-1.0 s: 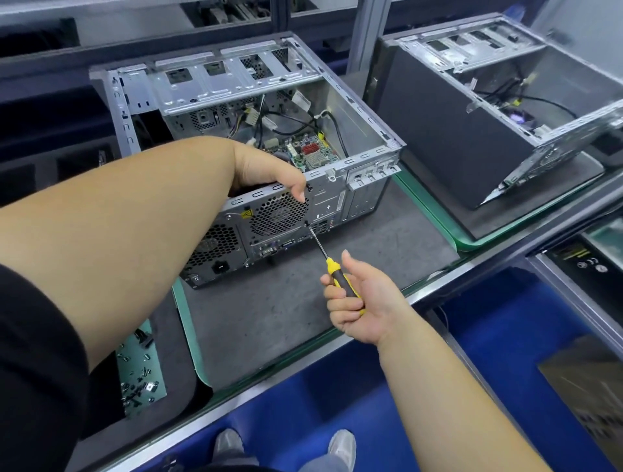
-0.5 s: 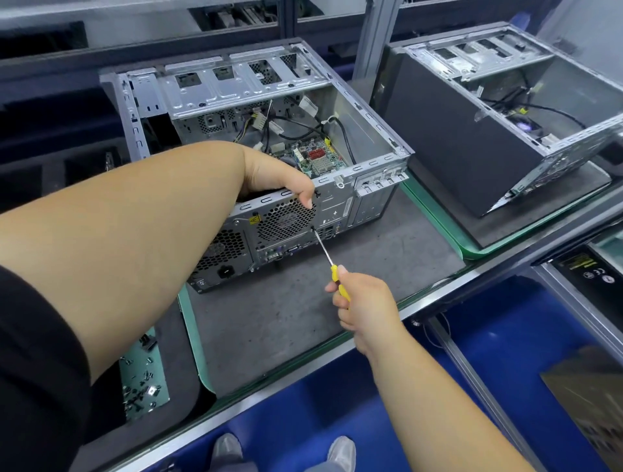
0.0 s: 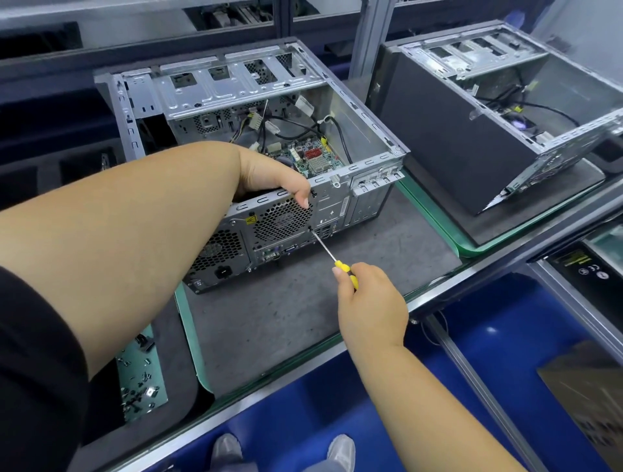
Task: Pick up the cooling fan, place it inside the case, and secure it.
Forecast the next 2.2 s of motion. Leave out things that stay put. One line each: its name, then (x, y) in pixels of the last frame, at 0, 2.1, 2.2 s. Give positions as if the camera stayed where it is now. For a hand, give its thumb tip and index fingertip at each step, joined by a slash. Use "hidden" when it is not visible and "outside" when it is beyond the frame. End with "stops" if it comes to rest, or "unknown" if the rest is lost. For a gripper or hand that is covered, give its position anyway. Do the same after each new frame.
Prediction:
right hand: (340, 270)/(352, 292) (325, 274)/(331, 291) (331, 278)/(336, 299)

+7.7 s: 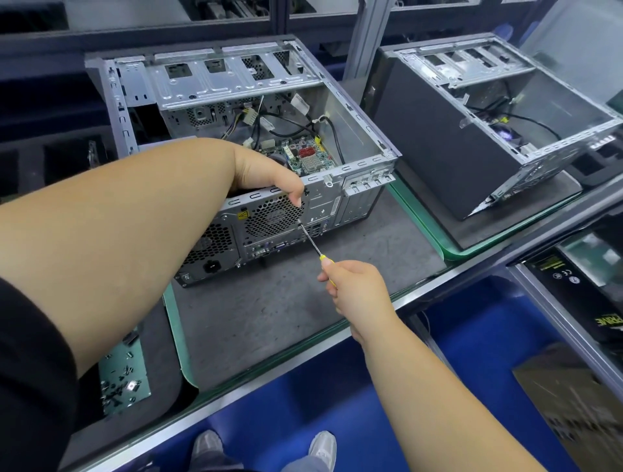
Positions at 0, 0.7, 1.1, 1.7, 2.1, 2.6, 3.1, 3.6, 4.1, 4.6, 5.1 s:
yellow and black screwdriver: (323, 259) (342, 235) (336, 237) (338, 235) (337, 238) (337, 240) (337, 236) (338, 239) (341, 236) (340, 238) (337, 241)
left hand: (296, 206)/(289, 203) (305, 200)/(294, 178) (303, 200)/(299, 179) stops
right hand: (324, 257)/(319, 280) (342, 237)/(336, 259) (338, 237)/(330, 256) (341, 236)/(332, 260) (329, 240)/(339, 263) (335, 231)/(328, 258) (334, 242)/(349, 262) (333, 232)/(330, 257) (340, 230)/(338, 257) (337, 243)/(352, 263) (326, 239)/(335, 260)

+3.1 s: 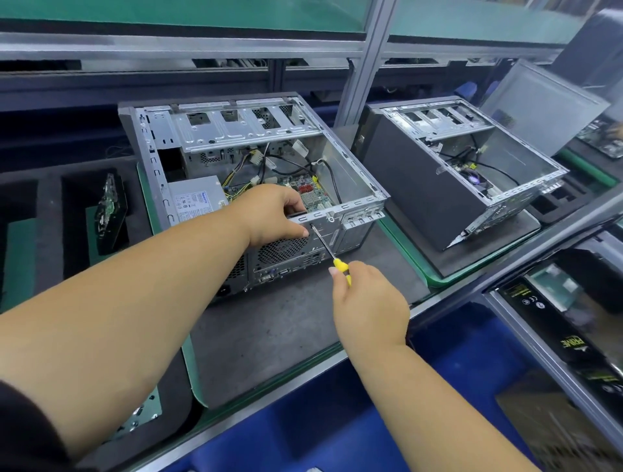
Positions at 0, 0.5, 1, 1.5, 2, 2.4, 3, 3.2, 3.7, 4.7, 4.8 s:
right hand: (337, 268)/(349, 287) (337, 260)/(334, 281) (342, 258)/(341, 281) (340, 270)/(352, 287) (331, 266)/(339, 284) (344, 255)/(343, 285) (338, 272)/(347, 288) (341, 261)/(336, 279) (342, 269)/(354, 285) (340, 266)/(325, 279) (338, 262)/(327, 279)

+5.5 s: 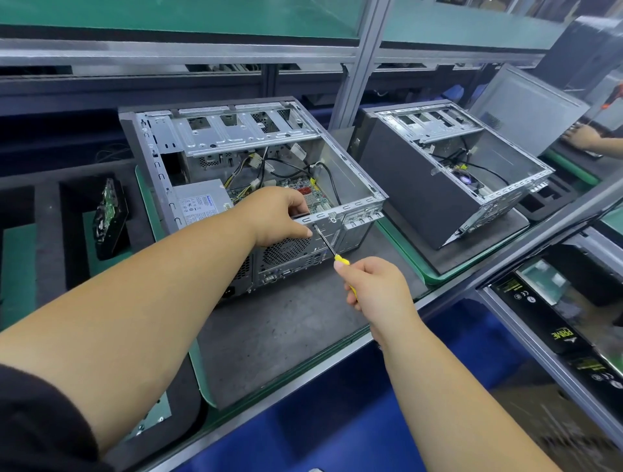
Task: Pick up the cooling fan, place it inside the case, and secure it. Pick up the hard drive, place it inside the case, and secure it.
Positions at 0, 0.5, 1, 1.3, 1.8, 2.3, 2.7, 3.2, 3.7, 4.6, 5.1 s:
yellow and black screwdriver: (342, 262) (343, 264) (416, 244) (384, 249) (385, 256) stops
hard drive with green circuit board: (110, 216) (110, 216) (110, 216) (110, 216) (110, 216) (110, 216) (110, 216) (103, 220) (94, 221) (154, 122) (286, 155)
left hand: (311, 234)/(306, 216) (315, 235)/(307, 216) (289, 201)/(293, 187) (297, 206)/(301, 194) (261, 216)/(267, 204) (68, 246)/(77, 250) outside outside outside (120, 113)/(128, 129) (262, 141)/(270, 145)
right hand: (336, 261)/(347, 281) (341, 259)/(339, 280) (407, 243)/(423, 264) (376, 250)/(389, 258) (400, 188)/(397, 192) (189, 190)/(193, 200) (50, 252)/(51, 256) (107, 213)/(136, 205) (101, 212)/(119, 215) (175, 130)/(175, 131) (317, 151)/(311, 152)

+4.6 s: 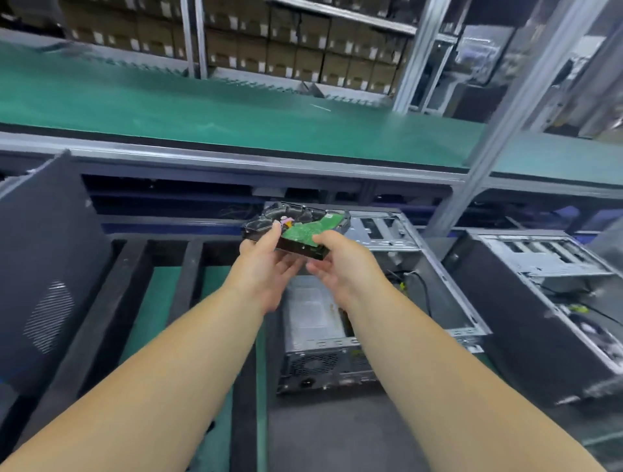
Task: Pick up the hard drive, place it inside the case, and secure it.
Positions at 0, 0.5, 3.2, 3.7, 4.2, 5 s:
hard drive with green circuit board: (297, 230) (388, 266) (391, 262) (395, 256) (400, 257) (400, 257)
left hand: (280, 223)/(277, 229) (371, 252)/(377, 256) (380, 260)/(380, 264) (385, 264)/(384, 261) (405, 247)/(405, 250) (433, 334)/(448, 332)
right hand: (312, 240)/(312, 241) (419, 269)/(413, 268) (397, 263)/(392, 263) (398, 252)/(397, 252) (441, 255)/(429, 249) (457, 387)/(468, 380)

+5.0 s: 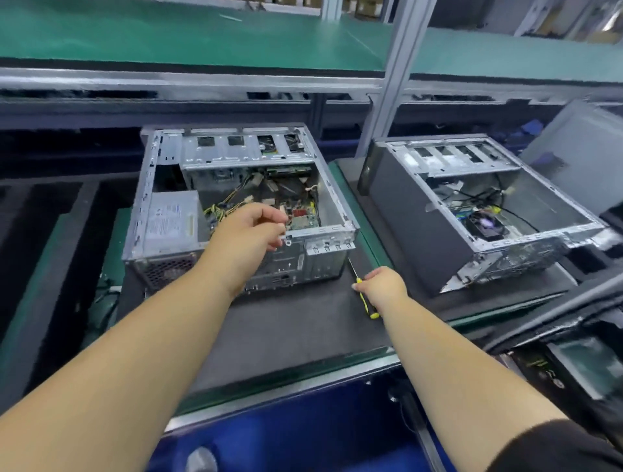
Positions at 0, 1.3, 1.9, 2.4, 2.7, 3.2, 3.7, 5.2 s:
yellow and black screwdriver: (361, 286) outside outside outside outside outside outside outside
left hand: (277, 227)/(286, 222) outside outside outside outside outside outside outside
right hand: (350, 288)/(362, 280) outside outside outside outside outside outside outside

